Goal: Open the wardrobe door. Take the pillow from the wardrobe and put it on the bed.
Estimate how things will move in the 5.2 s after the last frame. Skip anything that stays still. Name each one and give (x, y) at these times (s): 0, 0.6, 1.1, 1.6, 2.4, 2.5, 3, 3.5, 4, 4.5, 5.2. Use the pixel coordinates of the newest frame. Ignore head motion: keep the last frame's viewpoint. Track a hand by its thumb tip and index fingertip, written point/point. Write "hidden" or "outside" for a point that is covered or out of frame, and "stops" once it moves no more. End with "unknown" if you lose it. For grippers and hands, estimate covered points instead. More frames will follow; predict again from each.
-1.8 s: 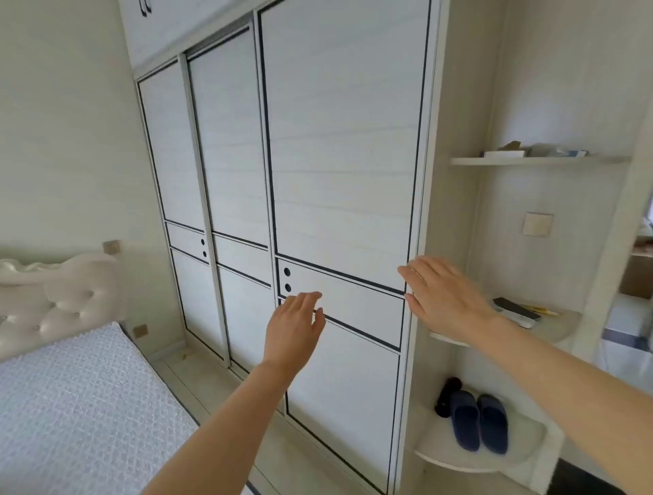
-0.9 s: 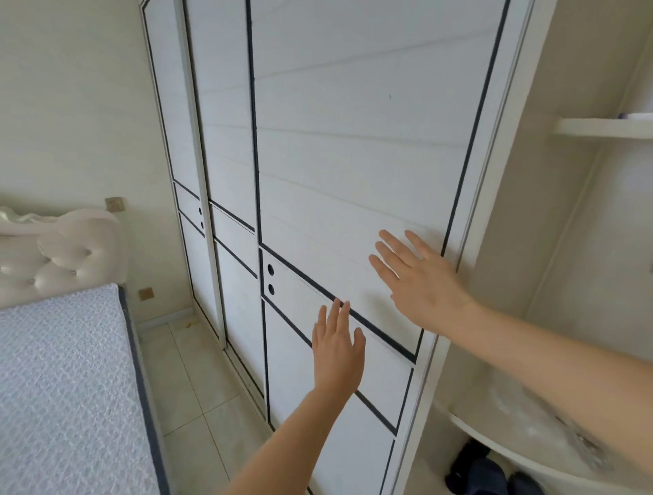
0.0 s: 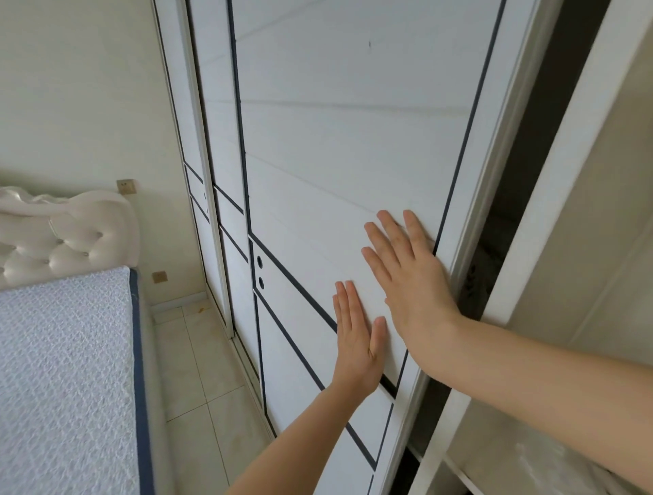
white sliding wardrobe door with black trim: (335, 214) (311, 198) (271, 185) (248, 171) (228, 162) (229, 161) (258, 223) stops
left hand: (377, 314)/(346, 283) (331, 277)/(312, 252) (292, 244)/(279, 225) (263, 215)/(253, 203) (243, 200)/(234, 187) (243, 200)/(234, 187) (239, 199)/(235, 187) (233, 195)/(234, 183) (301, 219)/(307, 210) (393, 196)/(398, 189) (418, 204)/(422, 197)
right hand: (379, 298)/(358, 237) (330, 258)/(313, 208) (296, 219)/(284, 185) (262, 197)/(249, 167) (238, 178)/(228, 156) (237, 178)/(229, 156) (238, 177)/(234, 160) (259, 184)/(259, 176) (344, 217)/(348, 207) (429, 199)/(438, 195) (440, 207)/(457, 208)

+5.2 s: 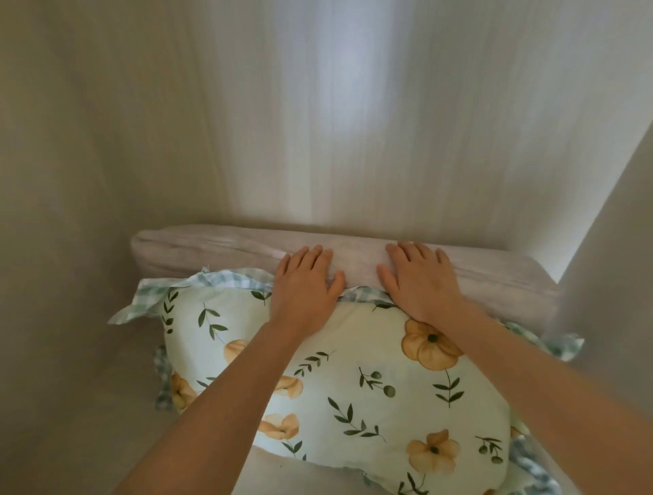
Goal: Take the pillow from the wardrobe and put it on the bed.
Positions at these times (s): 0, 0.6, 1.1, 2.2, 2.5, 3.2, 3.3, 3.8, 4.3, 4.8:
pale pink pillow with blue quilted panel: (352, 265) (337, 326) (335, 362) (316, 366) (289, 354) hidden hidden hidden hidden hidden
floral pillow with green checked back and ruffle: (347, 383) (326, 434) outside outside stops
left hand: (338, 270)/(327, 248) (309, 362)/(271, 342) (287, 462)/(253, 428) (291, 386)/(278, 355) (286, 385)/(217, 353) unknown
right hand: (382, 265)/(391, 248) (359, 307)/(381, 285) (355, 330)/(366, 310) (335, 363)/(368, 321) (344, 376)/(389, 296) unknown

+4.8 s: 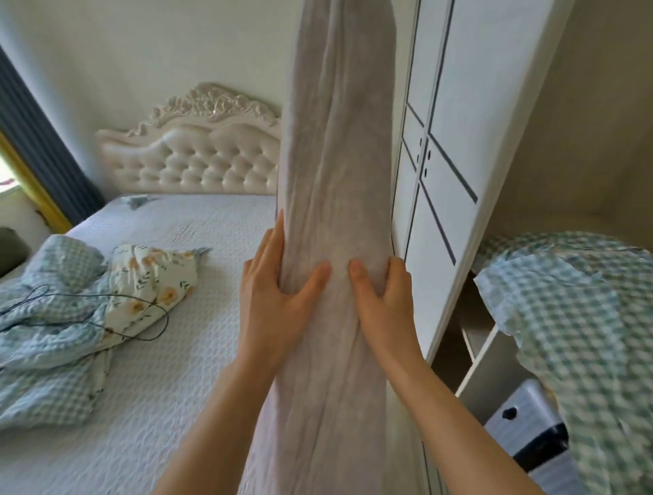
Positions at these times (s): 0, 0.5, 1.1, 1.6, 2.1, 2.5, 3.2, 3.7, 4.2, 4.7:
pale pink pillow with blue quilted panel: (335, 260) (302, 224) (313, 200) (323, 188) (314, 167) (312, 160) (295, 170) (285, 189) stops
left hand: (328, 263)/(287, 206) (274, 205)/(274, 183) (295, 181)/(298, 174) (301, 169)/(303, 167) (299, 165)/(301, 163) (308, 156)/(309, 155) (288, 163)/(288, 164) (282, 181)/(280, 180) (285, 201)/(267, 207) (282, 202)/(272, 217)
right hand: (355, 258)/(368, 259) (329, 205)/(330, 215) (328, 182)/(327, 186) (319, 160)/(323, 167) (327, 162)/(331, 161) (334, 158)/(333, 160) (310, 160)/(311, 163) (300, 179)/(300, 180) (321, 190)/(330, 188) (316, 187)/(325, 190)

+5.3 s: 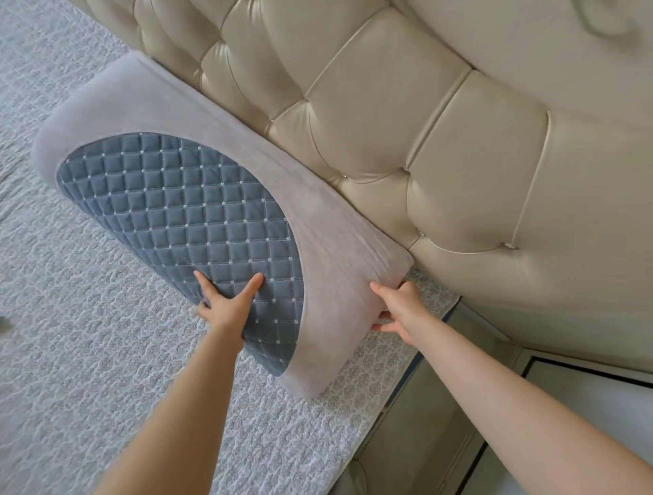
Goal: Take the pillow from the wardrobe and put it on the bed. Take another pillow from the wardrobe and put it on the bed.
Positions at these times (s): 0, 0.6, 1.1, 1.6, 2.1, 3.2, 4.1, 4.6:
pale pink pillow with blue quilted panel: (219, 209) (215, 216) (54, 446) stops
left hand: (264, 277)/(197, 269) (256, 303)/(219, 277) (230, 447)/(234, 417) outside outside unknown
right hand: (368, 283)/(383, 285) (373, 297)/(396, 281) (300, 393)/(293, 355) outside outside unknown

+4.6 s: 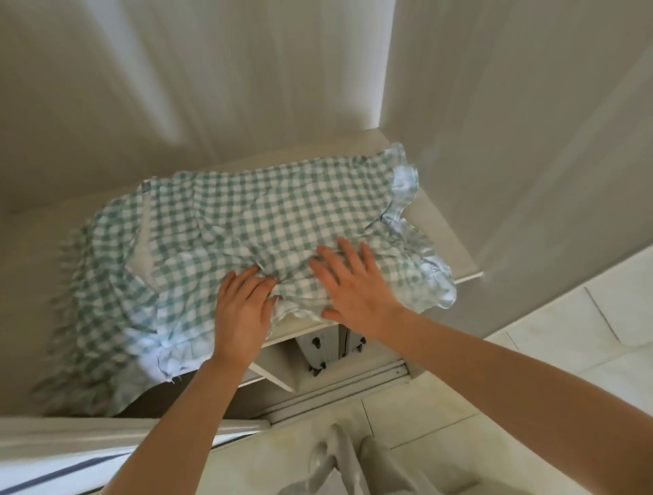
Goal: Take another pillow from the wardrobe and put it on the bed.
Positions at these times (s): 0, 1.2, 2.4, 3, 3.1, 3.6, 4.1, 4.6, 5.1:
floral pillow with green checked back and ruffle: (250, 260) (282, 225) outside outside outside outside outside hidden hidden
left hand: (268, 291)/(269, 283) (232, 265)/(216, 214) outside outside outside outside unknown
right hand: (322, 312)/(315, 256) (335, 218)/(337, 183) outside outside outside outside outside unknown

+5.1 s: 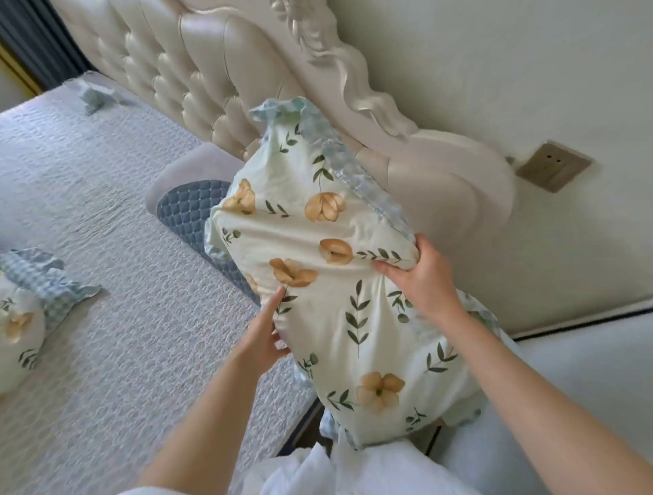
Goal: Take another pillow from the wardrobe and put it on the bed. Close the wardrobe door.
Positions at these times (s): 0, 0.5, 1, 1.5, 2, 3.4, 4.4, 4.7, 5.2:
floral pillow with green checked back and ruffle: (342, 296) (298, 225) (247, 204) (242, 204) (239, 191) (246, 200) (246, 228) (246, 228) hidden
left hand: (289, 288)/(298, 299) (249, 243)/(252, 246) (245, 239)/(218, 243) (244, 236)/(231, 252) (232, 207)/(220, 226) (242, 231)/(222, 248) (259, 459)/(255, 449) outside outside
right hand: (372, 262)/(395, 246) (317, 201)/(336, 193) (290, 209)/(301, 195) (290, 198)/(314, 198) (288, 182)/(297, 164) (302, 212)/(298, 189) (243, 379)/(230, 373) outside outside

